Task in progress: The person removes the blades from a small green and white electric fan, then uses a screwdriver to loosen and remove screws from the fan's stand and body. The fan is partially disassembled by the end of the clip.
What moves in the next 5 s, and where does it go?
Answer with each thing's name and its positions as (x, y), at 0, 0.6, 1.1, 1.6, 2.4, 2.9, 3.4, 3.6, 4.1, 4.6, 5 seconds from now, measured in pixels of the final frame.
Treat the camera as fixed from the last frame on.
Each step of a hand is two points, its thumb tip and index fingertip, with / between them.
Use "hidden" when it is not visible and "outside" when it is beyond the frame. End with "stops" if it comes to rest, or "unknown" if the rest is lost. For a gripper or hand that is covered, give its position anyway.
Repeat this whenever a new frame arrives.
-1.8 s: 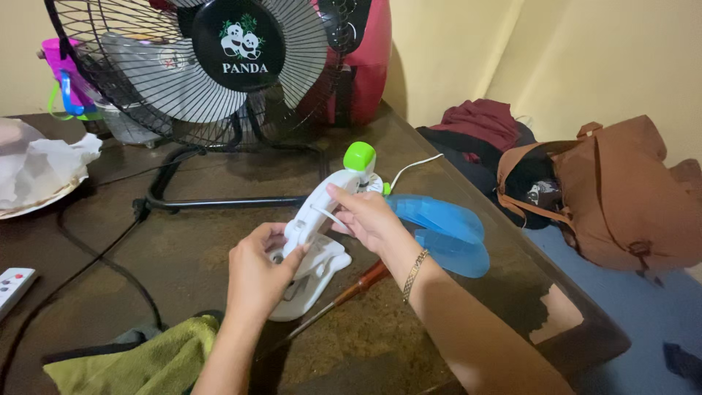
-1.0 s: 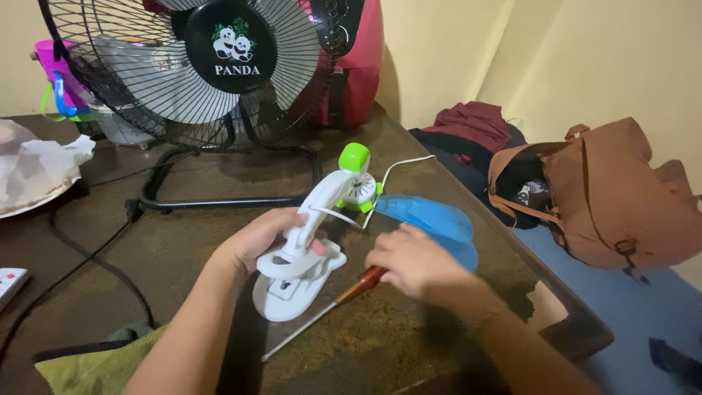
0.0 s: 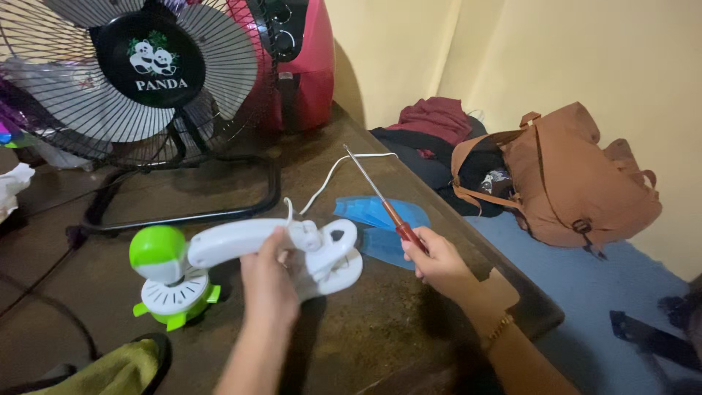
small green and white clip fan: (244, 238) (190, 236) (190, 234) (191, 232) (188, 229) (188, 231) (193, 231) (193, 232) (196, 233) (192, 232) (198, 231)
orange-handled screwdriver: (386, 204) (324, 257) (316, 255) (321, 250) (324, 240) (323, 244) (326, 245) (322, 246) (334, 238) stops
left hand: (281, 231)/(274, 223) (213, 222)/(214, 218) (216, 217)/(217, 215) (216, 217)/(218, 214) (221, 217)/(226, 212) (234, 214)/(236, 203) (238, 215)/(242, 206) (239, 215)/(242, 206) (241, 215)/(245, 213) (242, 214)/(241, 206) (251, 215)/(244, 198)
right hand: (404, 246)/(403, 243) (369, 295)/(358, 262) (363, 294)/(352, 263) (362, 281)/(358, 257) (374, 284)/(371, 258) (367, 287)/(373, 270) (365, 278)/(366, 256) (359, 288)/(354, 270) (389, 270)/(387, 251) (391, 267)/(396, 239) (386, 256)/(391, 229)

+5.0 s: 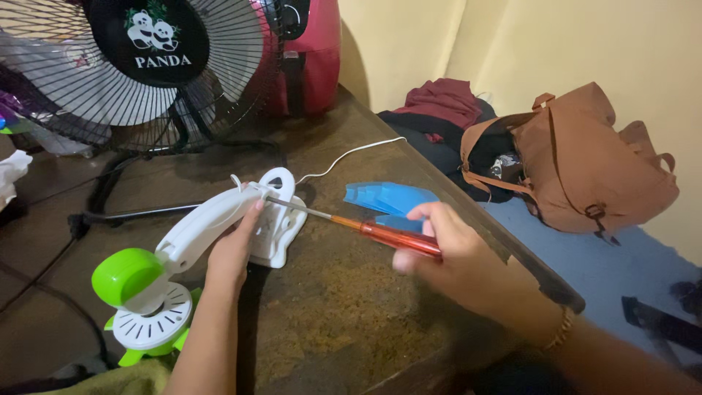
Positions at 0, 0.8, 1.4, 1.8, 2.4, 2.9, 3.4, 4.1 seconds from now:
small green and white clip fan: (205, 223) (205, 219) (205, 215) (206, 215) (220, 218) (218, 220) stops
left hand: (260, 205)/(252, 187) (259, 204)/(251, 193) (257, 204)/(248, 189) (258, 204)/(249, 189) (266, 211)/(262, 206) (264, 212)/(258, 207) (266, 211)/(259, 206) (266, 208)/(262, 203)
right hand: (405, 249)/(411, 220) (424, 246)/(422, 220) (405, 247)/(415, 223) (403, 257)/(408, 228) (413, 245)/(417, 212) (414, 244)/(412, 223) (395, 252)/(403, 248) (413, 267)/(409, 245)

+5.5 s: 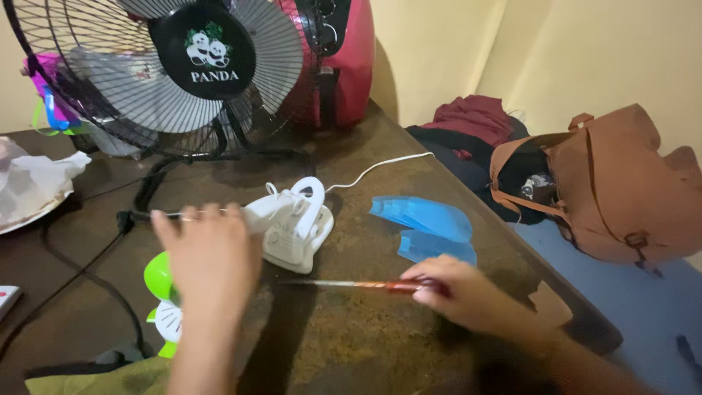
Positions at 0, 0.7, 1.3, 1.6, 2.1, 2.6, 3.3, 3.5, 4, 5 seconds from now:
small green and white clip fan: (252, 217) (286, 214) (295, 235) (305, 259) (297, 251) (295, 250) (298, 248) (297, 253) (274, 227) (197, 186)
orange-handled screwdriver: (367, 284) (339, 283) (339, 283) (339, 283) (339, 283) (339, 283) (339, 283) (339, 283) (332, 280) (291, 145)
left hand: (251, 235)/(226, 210) (278, 242)/(281, 208) (288, 244)/(308, 227) (310, 281)/(304, 253) (311, 271)/(313, 241) (313, 267)/(314, 240) (318, 275)/(317, 247) (312, 275)/(307, 245) (299, 239)/(283, 217) (222, 169)/(184, 152)
right hand: (417, 296)/(404, 281) (334, 217)/(325, 192) (352, 263)/(338, 225) (345, 259)/(335, 237) (362, 217)/(354, 209) (344, 228)/(346, 211) (348, 233)/(350, 215) (351, 236)/(372, 221) (363, 286)/(359, 269) (324, 190)/(326, 156)

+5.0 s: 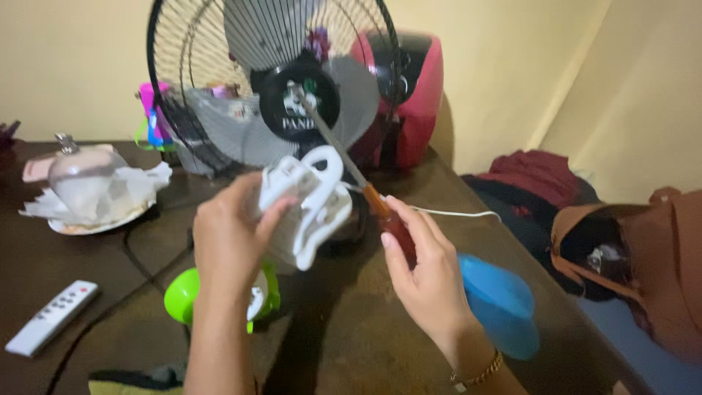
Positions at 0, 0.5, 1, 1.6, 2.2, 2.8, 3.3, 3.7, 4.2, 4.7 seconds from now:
small green and white clip fan: (269, 214) (258, 223) (250, 223) (270, 191) (286, 173) (330, 162) (339, 160) (338, 177) (336, 182) (332, 176)
orange-handled screwdriver: (365, 189) (385, 231) (392, 216) (416, 183) (448, 174) (506, 166) (487, 205) (482, 208) (488, 199) (468, 202)
left hand: (293, 201)/(263, 180) (282, 211)/(250, 195) (272, 208)/(237, 194) (293, 170)/(250, 155) (313, 158)/(276, 134) (360, 148)/(332, 133) (370, 151)/(342, 132) (364, 168)/(337, 156) (360, 170)/(335, 151) (352, 167)/(326, 150)
right hand: (389, 236)/(396, 203) (425, 266)/(430, 234) (436, 250)/(435, 216) (463, 224)/(464, 177) (514, 228)/(497, 167) (559, 225)/(576, 179) (538, 242)/(513, 244) (532, 263)/(539, 233) (529, 253)/(543, 208) (515, 257)/(517, 222)

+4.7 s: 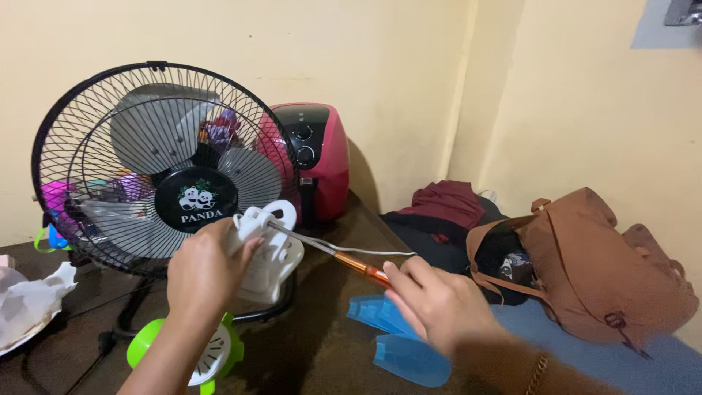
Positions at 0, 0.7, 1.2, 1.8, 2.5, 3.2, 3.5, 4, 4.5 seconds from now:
small green and white clip fan: (241, 255) (242, 268) (249, 293) (244, 313) (247, 306) (244, 317) (248, 317) (255, 314) (254, 313)
orange-handled screwdriver: (346, 259) (351, 269) (361, 284) (358, 284) (368, 287) (375, 255) (375, 256) (377, 254) (392, 243)
left hand: (258, 243)/(233, 232) (264, 252)/(242, 232) (275, 275)/(257, 260) (272, 290)/(271, 262) (270, 293)/(263, 262) (272, 290)/(273, 280) (277, 286)/(278, 284) (285, 289)/(286, 283) (282, 286)/(286, 283)
right hand: (391, 294)/(387, 266) (393, 304)/(387, 279) (405, 317)/(400, 285) (412, 321)/(392, 291) (409, 314)/(398, 294) (414, 240)/(414, 239) (412, 259)/(427, 247) (408, 243)/(405, 211) (410, 250)/(401, 205)

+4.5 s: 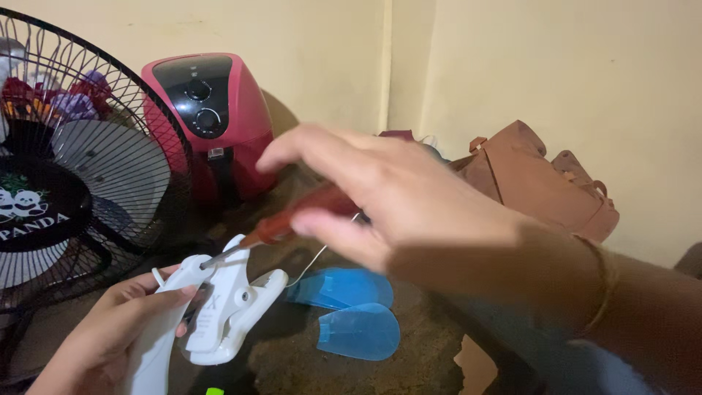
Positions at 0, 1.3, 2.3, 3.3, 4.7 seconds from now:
small green and white clip fan: (160, 329) (152, 325) (156, 333) (135, 346) (155, 364)
orange-handled screwdriver: (269, 230) (271, 240) (267, 241) (253, 246) (281, 262)
left hand: (194, 289)/(203, 282) (179, 288)/(185, 281) (186, 293)/(185, 277) (169, 297)/(168, 289) (190, 331)/(181, 321)
right hand: (291, 239)/(283, 166) (316, 204)/(331, 138) (309, 228)/(313, 200) (296, 229)/(281, 188) (305, 261)/(263, 202)

